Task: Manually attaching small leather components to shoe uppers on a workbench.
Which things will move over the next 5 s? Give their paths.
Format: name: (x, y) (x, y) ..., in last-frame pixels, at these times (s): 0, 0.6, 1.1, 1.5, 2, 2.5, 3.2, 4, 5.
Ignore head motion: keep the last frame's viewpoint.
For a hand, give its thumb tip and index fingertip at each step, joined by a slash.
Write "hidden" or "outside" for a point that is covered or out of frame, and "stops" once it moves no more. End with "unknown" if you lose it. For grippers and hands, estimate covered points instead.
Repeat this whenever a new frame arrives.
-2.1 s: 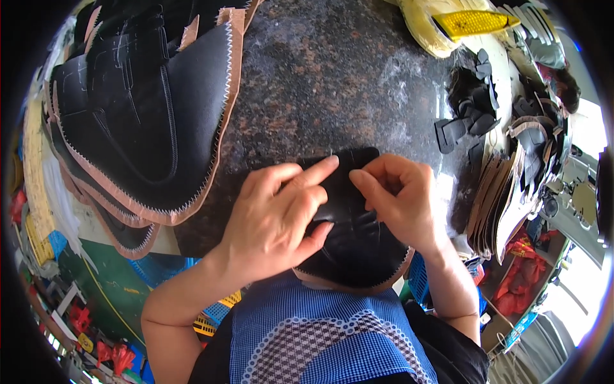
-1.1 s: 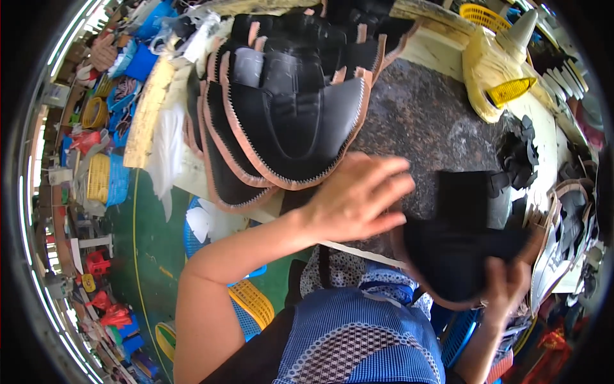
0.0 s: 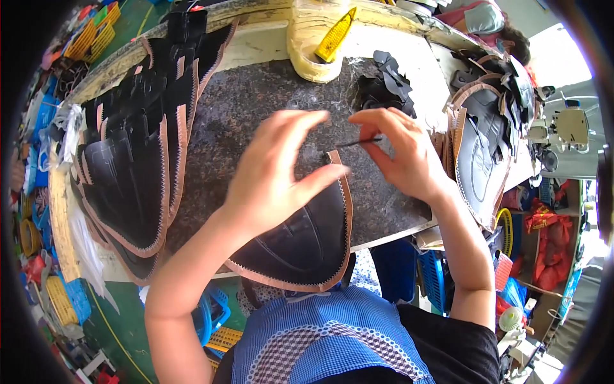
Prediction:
black shoe upper with tan trim: (297, 226) (297, 226) (293, 239) (295, 245) (296, 246) (293, 241) (402, 197) (469, 139) (469, 139)
black shoe upper with tan trim: (125, 187) (125, 187) (125, 187) (125, 187) (125, 187) (125, 187) (125, 187) (121, 188) (302, 250)
small black leather patch: (360, 142) (290, 148) (288, 189) (276, 197) (278, 202) (277, 200) hidden hidden hidden
small black leather patch: hidden hidden hidden hidden hidden hidden hidden (375, 135) (291, 206)
left hand: (329, 166)/(319, 130) (282, 119)/(267, 153) (261, 233)/(259, 218) (269, 241)/(264, 222) (270, 245)/(264, 224) (265, 237)/(258, 209) (216, 205)/(186, 180) (87, 201)/(76, 196) (283, 233)/(277, 216)
right hand: (370, 146)/(357, 122) (323, 165)/(336, 137) (296, 186)/(296, 195) (286, 199)/(292, 204) (284, 201)/(292, 208) (297, 198)/(285, 195) (451, 189)/(450, 168) (389, 144)/(381, 125) (298, 201)/(305, 207)

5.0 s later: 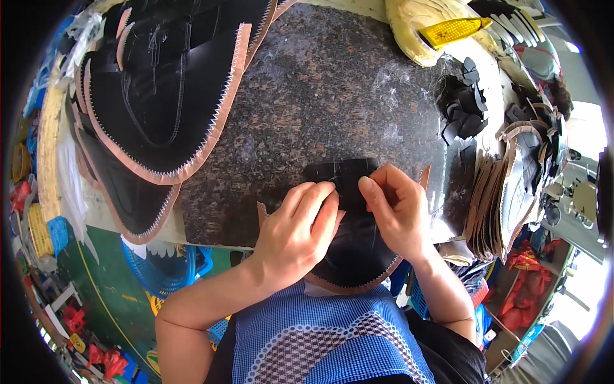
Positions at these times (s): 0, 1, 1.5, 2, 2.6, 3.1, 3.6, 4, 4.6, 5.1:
black shoe upper with tan trim: (350, 240) (346, 234) (345, 236) (341, 237) (386, 201) (518, 205) (520, 201) stops
black shoe upper with tan trim: (161, 96) (161, 96) (161, 96) (161, 96) (161, 96) (177, 85) (329, 201) (347, 211) stops
left hand: (330, 214)/(334, 195) (319, 210)/(326, 202) (315, 209)/(340, 182) (314, 204)/(339, 179) (285, 205)/(294, 177) (158, 77)/(126, 65) (269, 178)/(251, 134) (398, 162)/(425, 121) (455, 141)/(449, 141) (470, 142)/(453, 141)
right hand: (362, 185)/(364, 192) (358, 196)/(362, 199) (353, 191)/(365, 199) (374, 214)/(356, 194) (448, 232)/(459, 218) (538, 239)/(548, 235) (462, 145)/(465, 130) (472, 134)/(475, 127) (488, 162)/(496, 152) (482, 167)/(489, 167)

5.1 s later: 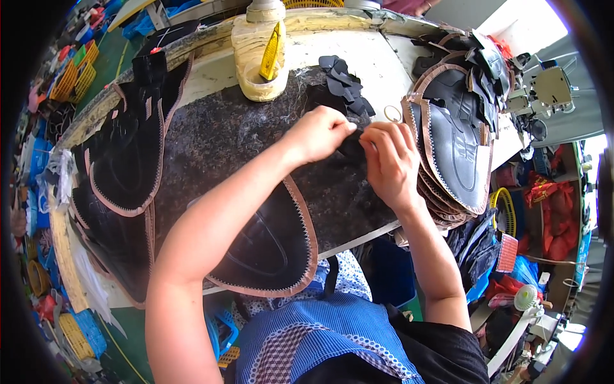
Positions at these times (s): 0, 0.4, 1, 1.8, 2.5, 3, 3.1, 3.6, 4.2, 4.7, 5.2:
black shoe upper with tan trim: (261, 240) (261, 240) (261, 240) (261, 240) (263, 241) (264, 249) (263, 250) (262, 251) (262, 245) (278, 244) (463, 132)
small black leather patch: (355, 142) (377, 134) (353, 111) (332, 154) (309, 199) (247, 209) (246, 212) (246, 214) (239, 208) (254, 202) hidden
left hand: (356, 126)/(345, 135) (329, 120)/(346, 102) (290, 170)/(291, 176) (237, 195)/(242, 185) (239, 262)/(231, 240) (243, 249)/(234, 229) (243, 250)/(235, 230) (244, 252)/(236, 234) (240, 247)/(226, 221) (248, 242)/(239, 211) (124, 166)/(106, 144)
right hand: (370, 141)/(371, 136) (397, 135)/(398, 131) (363, 114)/(361, 105) (304, 166)/(312, 145) (309, 198)/(312, 204) (250, 206)/(259, 211) (250, 207)/(259, 212) (250, 210)/(258, 215) (260, 200)/(248, 199) (310, 207)/(312, 184) (495, 156)/(505, 142)

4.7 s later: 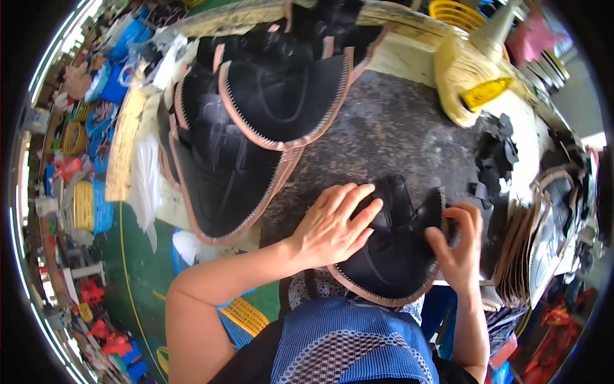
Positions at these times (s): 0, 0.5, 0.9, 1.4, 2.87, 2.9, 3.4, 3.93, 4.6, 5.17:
black shoe upper with tan trim: (391, 248) (546, 229) stops
black shoe upper with tan trim: (283, 96) (283, 96) (285, 85) (280, 93) (404, 251) (404, 251) (404, 251) (388, 244) (400, 259) (401, 255)
small black leather patch: hidden hidden hidden hidden (441, 202) (439, 204) (424, 281) hidden hidden hidden
small black leather patch: hidden hidden hidden hidden hidden hidden (481, 167) (438, 221) (403, 217) (401, 220)
left hand: (365, 232)/(378, 202) (247, 85)/(236, 54) (253, 84)/(233, 69) (256, 86)/(234, 75) (433, 206)/(429, 197) (430, 206)/(427, 197) (407, 273)/(415, 275) (353, 223)/(364, 199) (374, 249)/(387, 225) (375, 249)/(385, 229)
right hand: (437, 231)/(449, 213) (557, 262)/(568, 256) (482, 200)/(491, 189) (474, 177)/(481, 165) (487, 178)/(483, 174) (482, 185)/(473, 178) (486, 170)/(481, 171) (445, 225)/(438, 232) (413, 219)/(412, 225) (407, 220)/(411, 226)

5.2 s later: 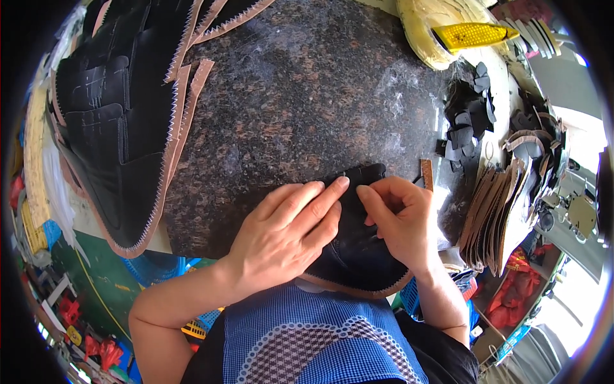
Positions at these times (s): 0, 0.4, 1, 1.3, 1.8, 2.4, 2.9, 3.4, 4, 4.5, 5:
black shoe upper with tan trim: (355, 245) (359, 241) (357, 240) (356, 232) (493, 222) (521, 208) stops
black shoe upper with tan trim: hidden hidden hidden hidden hidden outside (306, 193) (308, 217) (308, 217) (308, 217) (324, 233)
small black leather patch: hidden hidden hidden hidden hidden hidden hidden (461, 166) (425, 213) (379, 217) (367, 212)
left hand: (320, 232)/(331, 207) (313, 221)/(340, 192) (308, 222)/(345, 187) (307, 221)/(336, 192) (300, 197)/(319, 183) outside (380, 267)/(383, 249) (443, 169)/(429, 168) (413, 195)/(403, 206) (363, 229)/(362, 215) (284, 211)/(286, 196)
right hand: (361, 192)/(364, 197) (385, 187)/(375, 183) (367, 197)/(364, 182) (424, 190)/(429, 179) (509, 261)/(514, 250) (492, 209)/(496, 201) (455, 141)/(473, 126) (458, 168)/(468, 163) (425, 231)/(446, 201) (387, 238)/(410, 218) (377, 209)/(373, 206)

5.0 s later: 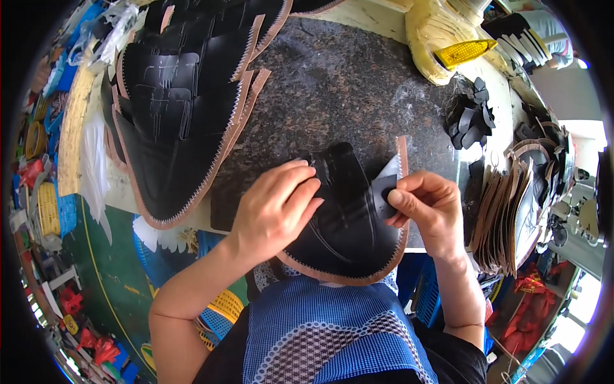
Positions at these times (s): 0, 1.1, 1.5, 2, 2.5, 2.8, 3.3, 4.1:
black shoe upper with tan trim: (345, 223) (343, 227) (348, 225) (349, 223) (537, 206) (527, 207) stops
black shoe upper with tan trim: (173, 149) (173, 149) (173, 149) (173, 149) (173, 149) (168, 107) (368, 188) (365, 195)
small black leather patch: (384, 196) (330, 181) (335, 174) (322, 174) hidden hidden hidden hidden
small black leather patch: (481, 171) (481, 171) (481, 171) (481, 171) (481, 171) (481, 171) (468, 158) (376, 252)
left hand: (313, 198)/(316, 181) (317, 210)/(311, 200) (314, 201)/(306, 196) (305, 221)/(327, 194) (195, 219)/(179, 170) (130, 211)/(125, 202) (381, 269)/(386, 242) (372, 249)/(365, 251)
right hand: (392, 191)/(389, 191) (338, 179)/(344, 187) (352, 173)/(359, 166) (419, 183)/(419, 164) (538, 245)/(542, 234) (535, 233)/(548, 232) (472, 163)/(472, 161) (378, 259)/(388, 248)

